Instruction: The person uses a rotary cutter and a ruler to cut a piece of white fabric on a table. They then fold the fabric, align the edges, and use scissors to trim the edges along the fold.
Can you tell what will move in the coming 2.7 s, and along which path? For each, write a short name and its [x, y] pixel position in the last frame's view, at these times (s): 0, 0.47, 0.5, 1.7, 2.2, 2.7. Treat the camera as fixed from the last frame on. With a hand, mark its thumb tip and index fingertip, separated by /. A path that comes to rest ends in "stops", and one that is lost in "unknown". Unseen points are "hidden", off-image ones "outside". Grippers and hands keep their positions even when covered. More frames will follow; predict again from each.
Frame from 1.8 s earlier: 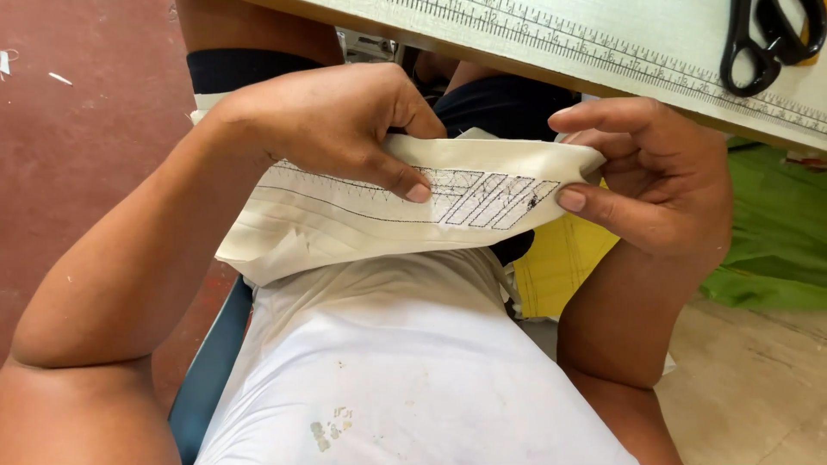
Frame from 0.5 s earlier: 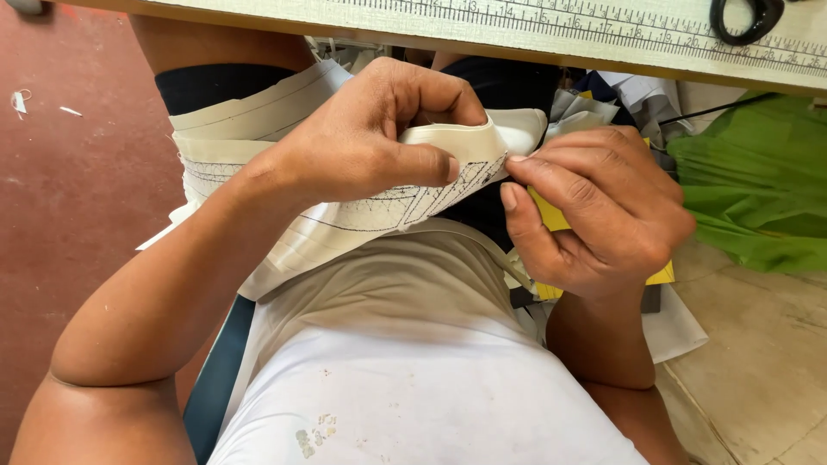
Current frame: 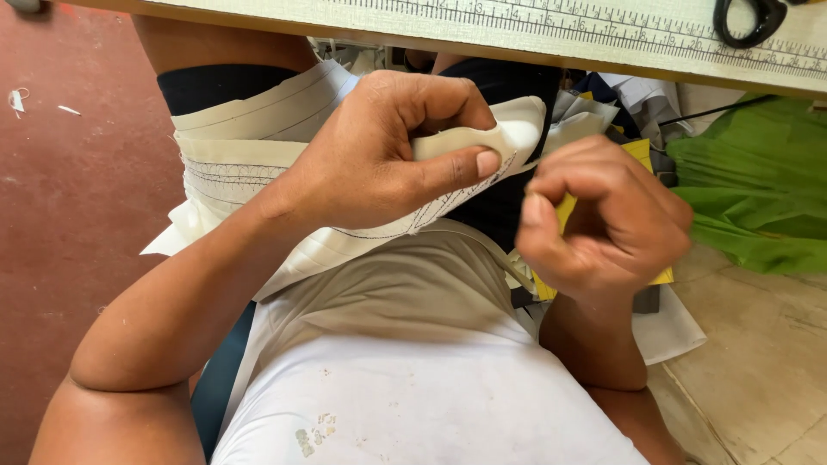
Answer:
white fabric panel with stitched band: [342, 243] [340, 243] [339, 243] [327, 279] [327, 257] [462, 226]
left hand: [499, 159]/[479, 158] [502, 156]/[483, 156] [501, 156]/[484, 157] [485, 151]/[463, 160] [519, 203]/[491, 203] [262, 237]/[239, 205]
right hand: [532, 186]/[536, 195] [520, 167]/[528, 173] [520, 171]/[529, 178] [813, 203]/[814, 148] [513, 221]/[533, 181] [763, 246]/[774, 221]

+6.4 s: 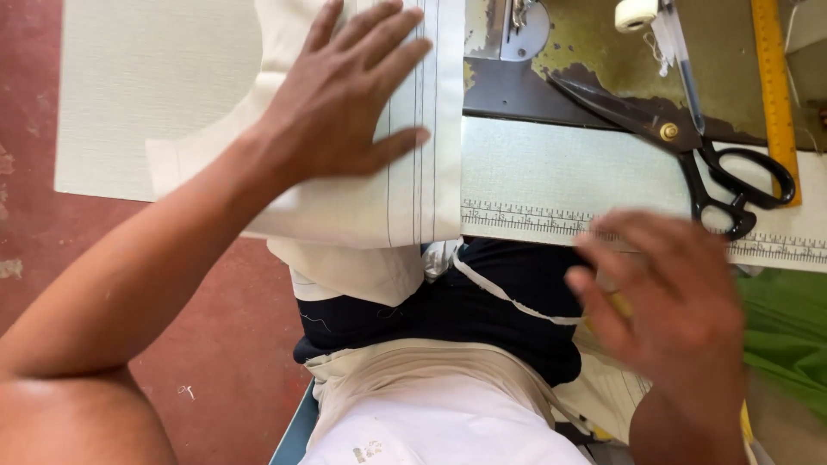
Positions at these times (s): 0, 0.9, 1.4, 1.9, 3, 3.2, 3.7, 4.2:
white fabric panel with stitched band: [368, 161] [366, 200] [347, 204] [317, 210] [317, 231] [318, 232] [319, 239] [318, 240]
black tailor's scissors: [685, 149] [685, 149] [670, 171] [654, 197] [466, 293] [468, 291] [467, 288] [459, 291]
left hand: [431, 129]/[431, 37] [377, 144]/[375, 75] unknown
right hand: [567, 267]/[578, 242] [718, 231]/[728, 264] unknown

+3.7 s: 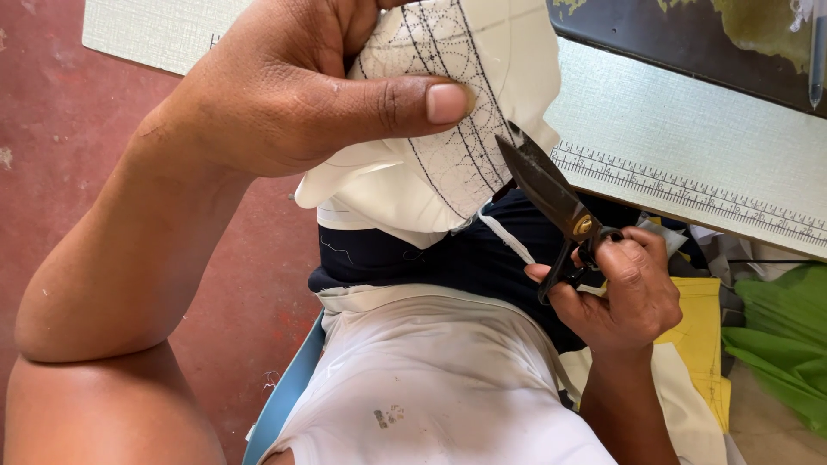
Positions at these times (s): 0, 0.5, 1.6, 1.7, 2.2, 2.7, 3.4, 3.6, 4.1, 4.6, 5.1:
white fabric panel with stitched band: [437, 142] [435, 143] [432, 152] [432, 153] [432, 156] [433, 158] [441, 181] stops
left hand: [458, 111]/[492, 68] [456, 115]/[499, 59] [459, 127]/[502, 43] [457, 125]/[505, 47] [459, 133]/[481, 81] [467, 130]/[468, 88] [493, 148]/[484, 108] [496, 146]/[491, 111] [494, 152]/[483, 122] stops
right hand: [531, 263]/[592, 251] [524, 273]/[584, 258] [528, 276]/[593, 260] [528, 276]/[591, 259] [528, 278]/[590, 259] [531, 272]/[595, 260] [535, 269]/[599, 262] [537, 270]/[601, 261] [539, 269]/[606, 262] [535, 270]/[599, 260] [535, 269]/[596, 258]

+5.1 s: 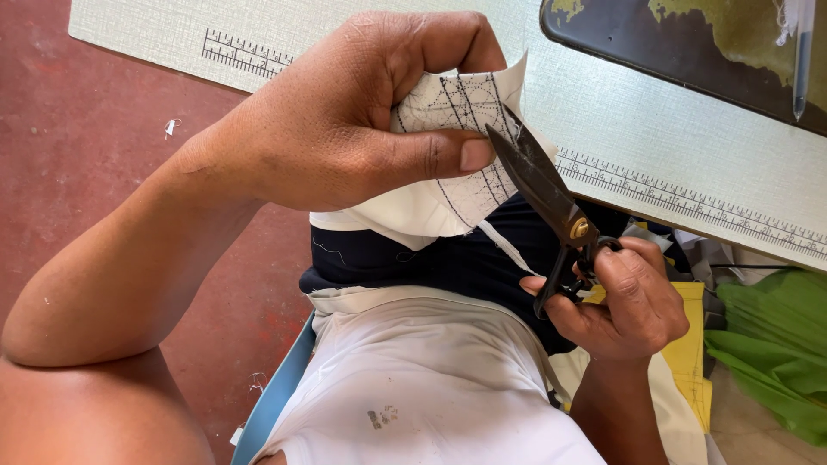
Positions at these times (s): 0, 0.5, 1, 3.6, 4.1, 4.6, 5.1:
white fabric panel with stitched band: [446, 186] [446, 185] [447, 189] [395, 69] [458, 33] [494, 23] [452, 143]
black tailor's scissors: [578, 231] [579, 229] [577, 228] [817, 124] [807, 130] stops
left hand: [501, 155]/[491, 126] [501, 151]/[491, 126] [505, 154]/[495, 129] outside [527, 143]/[538, 100] [573, 110]/[603, 40] [394, 168]/[366, 184]
right hand: [531, 273]/[591, 263] [529, 271]/[589, 258] [527, 273]/[591, 260] [750, 186]/[789, 125] [634, 71]/[638, 49] [668, 21]/outside [550, 271]/[543, 255]

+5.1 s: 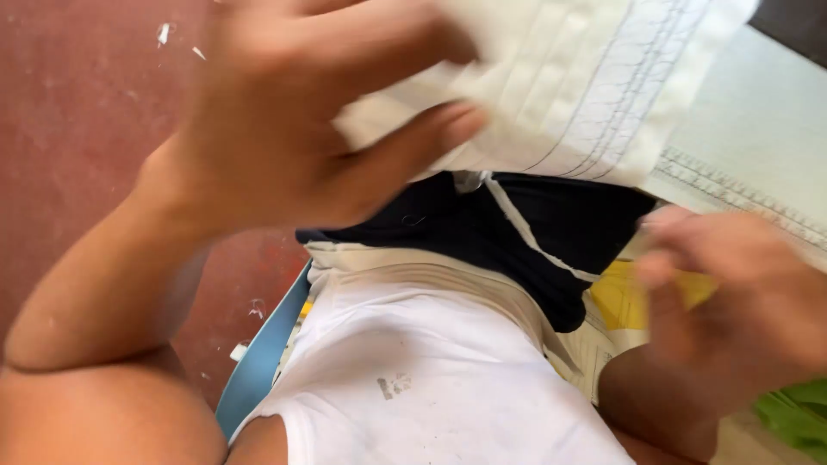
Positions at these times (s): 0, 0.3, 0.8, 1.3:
long white fabric strip: [363, 167] [363, 167] [332, 229] [446, 320]
left hand: [431, 128]/[388, 142] [299, 174]/[297, 119] [308, 276]/[296, 250] [345, 272]/[339, 249]
right hand: [598, 271]/[591, 249] [427, 220]/[410, 183] [372, 267]/[355, 228] [511, 400]/[514, 359]

